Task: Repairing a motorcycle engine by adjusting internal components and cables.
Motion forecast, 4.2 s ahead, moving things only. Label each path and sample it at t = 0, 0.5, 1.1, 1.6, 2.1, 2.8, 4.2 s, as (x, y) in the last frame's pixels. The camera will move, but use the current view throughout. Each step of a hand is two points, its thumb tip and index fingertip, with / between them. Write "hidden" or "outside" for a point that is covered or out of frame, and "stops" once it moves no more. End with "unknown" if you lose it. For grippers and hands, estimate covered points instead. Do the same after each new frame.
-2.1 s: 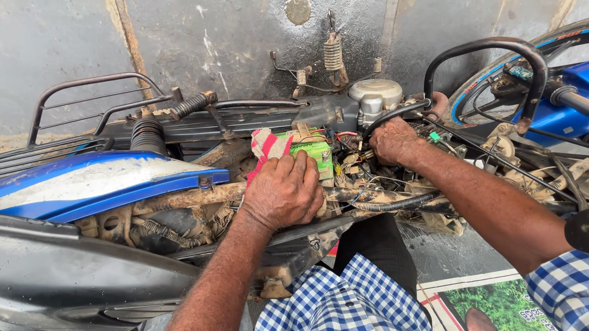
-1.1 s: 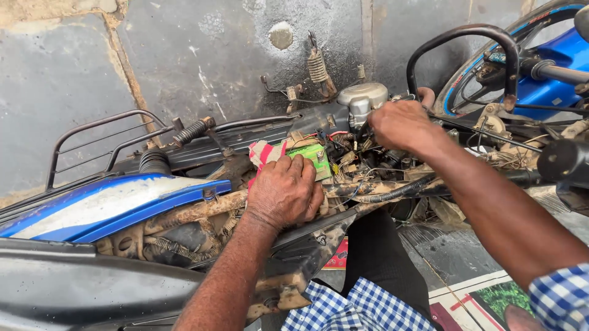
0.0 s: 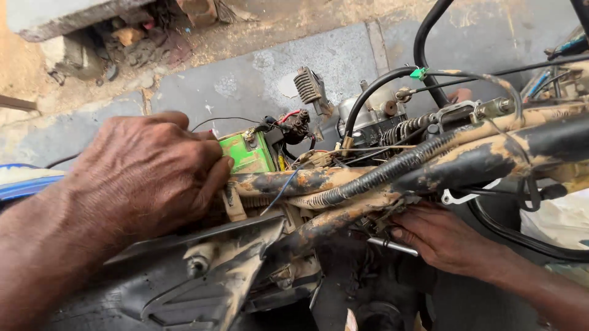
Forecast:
red and white striped rag: (148, 165) (161, 236) outside (437, 287) (447, 288) (442, 285) (436, 294)
left hand: (234, 167)/(190, 176) (223, 179)/(198, 180) outside (442, 252)/(431, 203) (447, 253)/(436, 202) (438, 242)/(438, 199) (433, 260)/(431, 232)
right hand: (395, 236)/(385, 217) (428, 255)/(418, 235) (431, 233)/(437, 230) (466, 219)/(470, 219) (464, 202)/(469, 196) (467, 218)/(477, 208) (470, 196)/(475, 189)

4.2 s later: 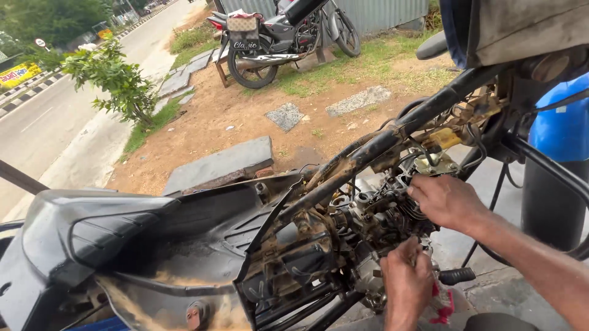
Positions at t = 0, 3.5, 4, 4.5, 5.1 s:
black throttle cable with carburetor slide: hidden (373, 61) (448, 144) (513, 195) (514, 203)
left hand: (419, 258)/(410, 236) (324, 47)/(320, 52) (417, 195)/(401, 210) (490, 273)/(498, 273) (484, 328)/(469, 288)

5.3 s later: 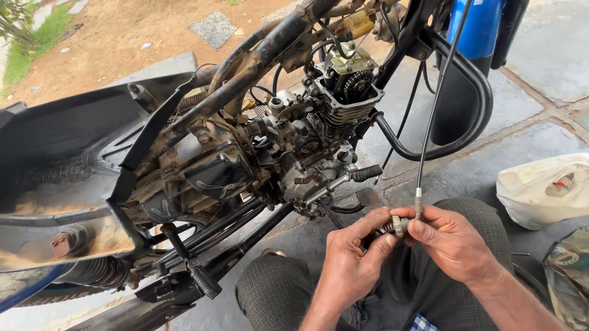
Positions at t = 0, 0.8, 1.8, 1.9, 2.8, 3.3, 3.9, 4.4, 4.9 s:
red and white striped rag: hidden (484, 325) (527, 275) (552, 255) (492, 220) (520, 234) (520, 222) (475, 252) (484, 252)
black throttle cable with carburetor slide: (434, 106) (391, 143) (394, 166) (405, 136) (463, 106) (479, 112) (477, 113) (473, 115) (471, 113)
left hand: (391, 238)/(388, 212) (382, 241)/(381, 231) (378, 229)/(382, 219) (376, 224)/(380, 215) (440, 229)/(437, 214) (457, 224)/(454, 209) (457, 234)/(450, 220) (448, 236)/(449, 225) (455, 231)/(455, 224)
right hand: (415, 224)/(395, 213) (518, 286)/(520, 281) (583, 312)/(575, 314) outside (495, 217)/(476, 210) (564, 208)/(500, 194) (497, 236)/(508, 219) (459, 245)/(460, 229) (466, 255)/(469, 243)

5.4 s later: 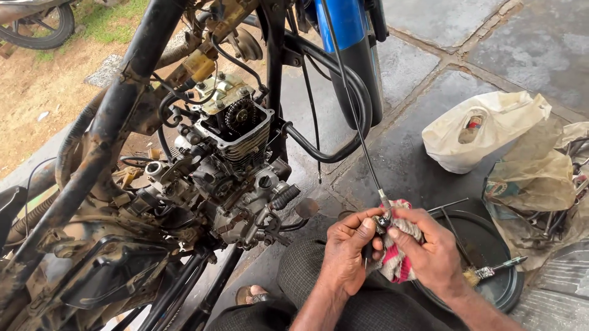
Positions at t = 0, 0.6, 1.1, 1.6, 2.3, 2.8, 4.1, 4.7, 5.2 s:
red and white striped rag: (399, 245) (387, 217) (393, 219) (403, 225) (397, 232) (383, 214) (396, 243) (391, 217) (381, 220)
black throttle cable with carburetor slide: (353, 110) (339, 104) (365, 106) (362, 105) (361, 110) (358, 111) (358, 106) (354, 96) (348, 99)
left hand: (372, 219)/(383, 213) (369, 221)/(373, 223) (379, 220)/(390, 228) (382, 218)/(382, 200) (379, 230)/(371, 203) (380, 225)/(372, 206) (387, 238)/(384, 217) (384, 230)/(379, 209) (378, 229)/(371, 211)
right hand: (395, 232)/(401, 212) (389, 216)/(390, 176) (386, 235)/(406, 198) (388, 227)/(413, 203) (393, 233)/(402, 206) (399, 228)/(399, 191) (395, 237)/(400, 230) (391, 221)/(393, 198) (378, 218)/(378, 191)

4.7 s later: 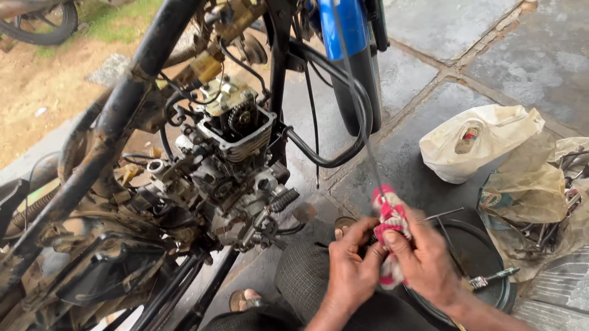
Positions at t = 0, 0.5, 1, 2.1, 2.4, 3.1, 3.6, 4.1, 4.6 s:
red and white striped rag: (391, 230) (381, 233) (417, 224) (385, 224) (391, 232) (410, 283) (417, 290) (408, 233) (405, 240)
black throttle cable with carburetor slide: (357, 110) (351, 113) (355, 110) (353, 107) (345, 113) (381, 103) (367, 99) (369, 96) (363, 94)
left hand: (384, 243)/(379, 222) (377, 242)/(371, 223) (381, 234)/(373, 217) (369, 227)/(371, 218) (369, 225)/(375, 221) (444, 220)/(438, 204) (437, 200)/(424, 187) (399, 195)/(405, 193) (393, 202)/(399, 189)
right hand: (391, 234)/(393, 212) (378, 230)/(379, 203) (422, 210)/(412, 195) (380, 243)/(377, 207) (398, 234)/(383, 213) (429, 234)/(410, 234) (428, 249)/(418, 249) (404, 254)/(403, 228) (400, 260)/(401, 237)

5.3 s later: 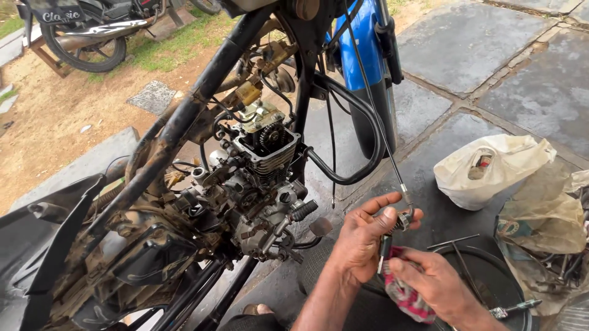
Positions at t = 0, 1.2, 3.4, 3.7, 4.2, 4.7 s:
red and white striped rag: (407, 290) (404, 211) hidden hidden hidden hidden
black throttle cable with carburetor slide: (372, 106) (336, 121) (241, 125) (237, 132) (227, 139) (319, 98)
left hand: (394, 210)/(399, 196) (326, 249)/(331, 229) unknown
right hand: (399, 261)/(391, 259) (407, 199)/(414, 198) (275, 48)/(279, 62) (273, 61)/(280, 67) (260, 101)/(251, 79) (293, 164)/(274, 160)

